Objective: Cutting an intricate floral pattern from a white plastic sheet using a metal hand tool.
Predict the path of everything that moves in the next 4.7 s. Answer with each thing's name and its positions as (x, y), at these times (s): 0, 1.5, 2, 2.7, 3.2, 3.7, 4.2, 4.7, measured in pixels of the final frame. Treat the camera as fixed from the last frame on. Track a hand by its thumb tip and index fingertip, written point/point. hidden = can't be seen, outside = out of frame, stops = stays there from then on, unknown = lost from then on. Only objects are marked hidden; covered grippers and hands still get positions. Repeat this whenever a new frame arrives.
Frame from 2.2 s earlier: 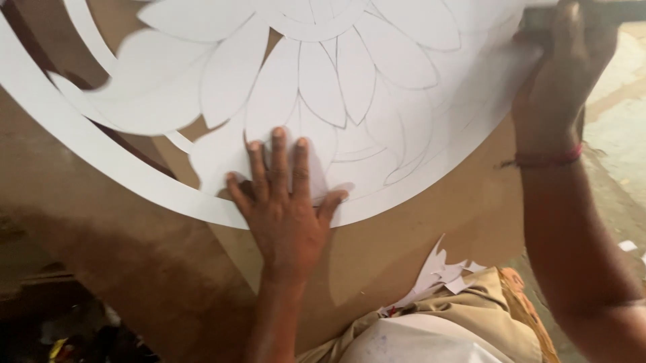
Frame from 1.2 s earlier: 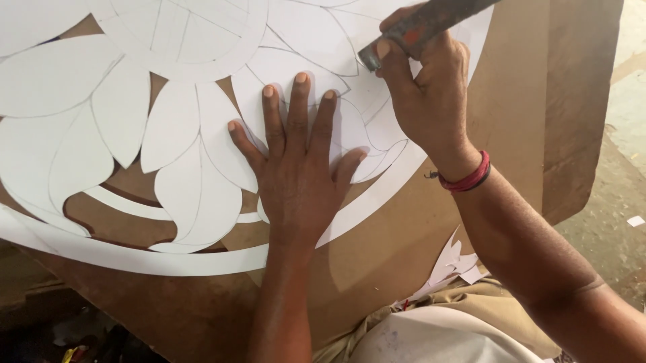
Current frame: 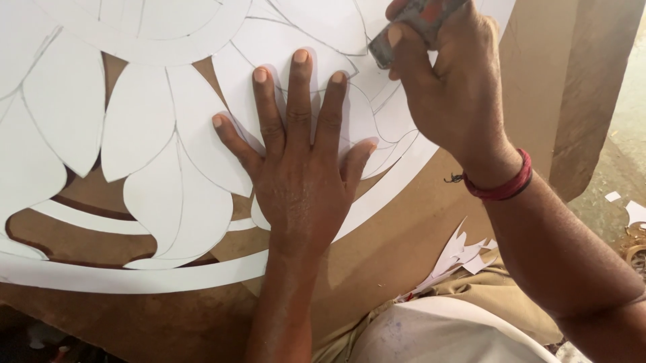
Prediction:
round white floral-pattern sheet: (161, 15) outside outside outside outside outside (76, 34) (89, 63)
flat metal cutting blade: (429, 15) (542, 13) (533, 6) outside (586, 69) (592, 86) outside (546, 14)
small spiky white offcut: hidden hidden hidden (363, 61) (415, 189) (440, 268) stops
left hand: (380, 136)/(337, 78) (376, 131)/(334, 58) (371, 135)/(325, 58) (369, 135)/(322, 58) (368, 137)/(310, 63) (368, 134)/(311, 63) (376, 133)/(311, 82) (355, 56)/outside
right hand: (407, 31)/(415, 27) (446, 41)/(449, 30) (435, 45)/(433, 35) (399, 53)/(415, 20) (503, 118)/(499, 128) (517, 117)/(500, 105) outside (441, 35)/(446, 10)

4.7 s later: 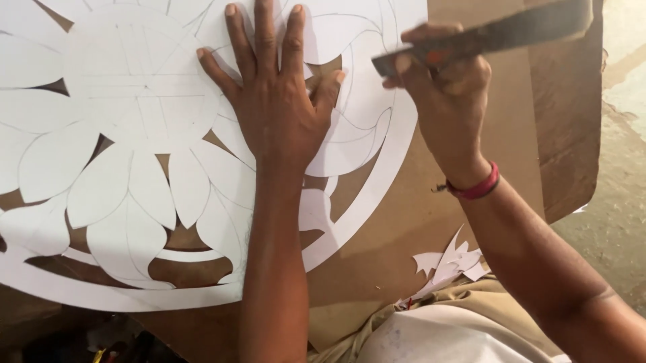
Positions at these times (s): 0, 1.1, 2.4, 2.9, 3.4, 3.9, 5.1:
round white floral-pattern sheet: (144, 87) (151, 100) (154, 99) (154, 92) (139, 56) (124, 70) (183, 148)
flat metal cutting blade: (482, 38) (369, 52) (422, 83) (431, 86) (480, 81) (454, 84) (380, 90)
left hand: (344, 74)/(296, 12) (344, 83)/(299, 24) (343, 79)/(301, 31) (344, 74)/(306, 30) (357, 177)/(322, 128) (317, 175)/(307, 126) (328, 151)/(300, 109)
right hand: (405, 56)/(407, 37) (387, 39)/(377, 47) (382, 99)/(377, 92) (378, 108)/(376, 104) (419, 85)/(412, 75) (395, 103)/(392, 91) (366, 103)/(365, 91)

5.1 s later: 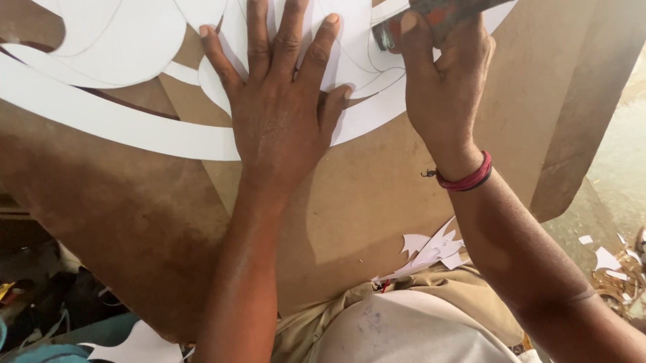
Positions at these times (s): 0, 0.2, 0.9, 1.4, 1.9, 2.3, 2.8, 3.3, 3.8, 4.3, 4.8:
round white floral-pattern sheet: (172, 30) (171, 41) (158, 62) (153, 74) (200, 83) (195, 88) (198, 86) (194, 89) (183, 92) (182, 92) (180, 85)
flat metal cutting blade: (444, 12) (419, 21) (407, 38) (405, 46) (407, 48) (412, 49) (413, 45) (416, 64) (467, 50) (420, 53) (423, 53)
left hand: (352, 87)/(335, 21) (353, 90)/(335, 24) (355, 96)/(328, 29) (347, 101)/(327, 28) (351, 99)/(317, 29) (341, 104)/(312, 29) (340, 101)/(312, 34) (345, 108)/(303, 26) (331, 116)/(289, 36) (337, 114)/(291, 33) (343, 114)/(298, 23)
right hand: (420, 28)/(427, 9) (416, 25)/(419, 20) (405, 44)/(401, 37) (403, 53)/(402, 45) (405, 58)/(400, 60) (397, 66)/(388, 65) (382, 78)/(376, 66) (387, 81)/(363, 70) (447, 56)/(430, 53) (395, 77)/(392, 65) (404, 83)/(404, 66)

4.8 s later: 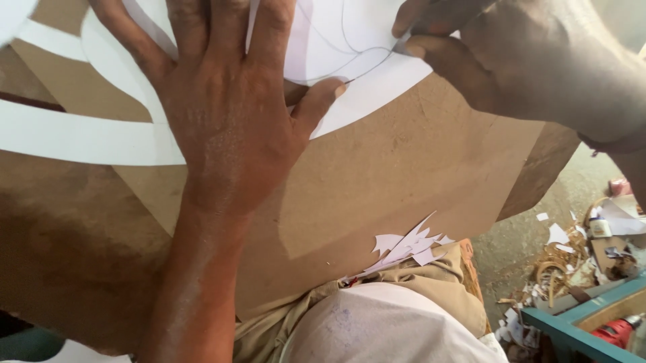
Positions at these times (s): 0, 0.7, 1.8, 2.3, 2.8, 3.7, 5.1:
round white floral-pattern sheet: (106, 40) outside outside outside outside outside outside
flat metal cutting blade: (444, 18) outside hidden hidden outside outside (483, 8)
left hand: (338, 94)/outside (358, 79)/outside (375, 81)/outside (387, 84)/outside (390, 88)/outside (397, 80)/outside (398, 81)/outside
right hand: (417, 57)/(417, 34) outside unknown

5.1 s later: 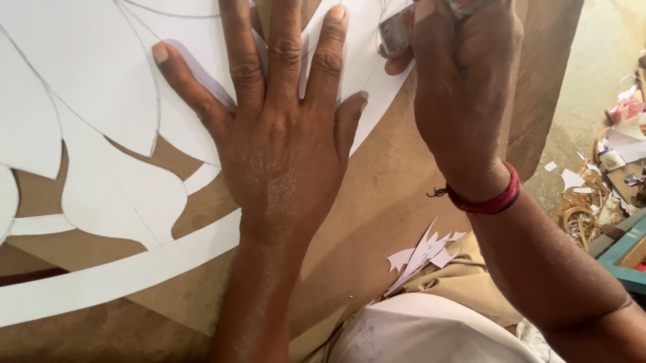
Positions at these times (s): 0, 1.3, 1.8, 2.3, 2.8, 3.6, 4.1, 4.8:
round white floral-pattern sheet: (50, 35) outside outside outside outside outside (2, 170) (0, 175)
flat metal cutting blade: (419, 18) (586, 61) (543, 64) (536, 60) (572, 39) outside outside outside
left hand: (361, 101)/(338, 18) (363, 93)/(322, 1) (385, 121)/(361, 43) (386, 98)/(343, 9) (397, 133)/(365, 60) (369, 90)/(344, 25) (371, 90)/(344, 28) (379, 94)/(343, 27)
right hand: (435, 8)/(407, 19) (510, 76)/(486, 68) (506, 79)/(480, 80) (500, 80)/(475, 81) (527, 61)/(503, 59) outside outside outside

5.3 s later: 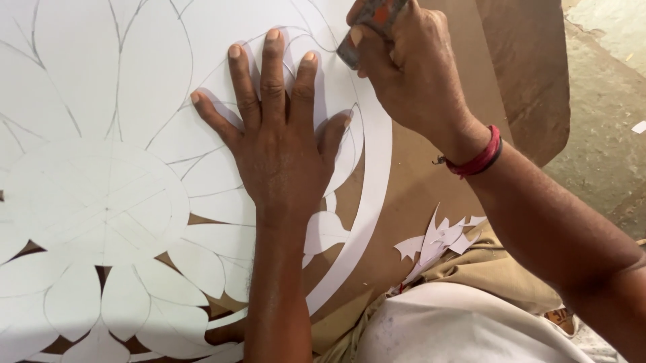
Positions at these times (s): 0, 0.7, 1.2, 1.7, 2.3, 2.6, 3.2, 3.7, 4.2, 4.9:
round white floral-pattern sheet: (108, 209) (111, 206) (112, 207) (117, 207) (110, 196) (106, 205) (105, 208) (98, 214) (101, 213) (102, 210)
flat metal cutting blade: (378, 19) (446, 66) (411, 69) (412, 72) (452, 61) (379, 8) (378, 11) (371, 21) (387, 27) (415, 39)
left hand: (349, 110)/(311, 59) (352, 130)/(310, 55) (356, 122)/(305, 56) (359, 122)/(301, 59) (351, 128)/(307, 54) (351, 126)/(306, 60) (348, 128)/(304, 64) (346, 119)/(300, 64) stops
right hand: (375, 30)/(364, 25) (381, 92)/(379, 88) (379, 90)/(375, 89) (375, 96)/(374, 96) (389, 99)/(383, 97) (364, 10)/(353, 14) (364, 24)/(350, 25) (354, 32)/(349, 37) (358, 46)/(352, 53) (365, 72)/(360, 78)

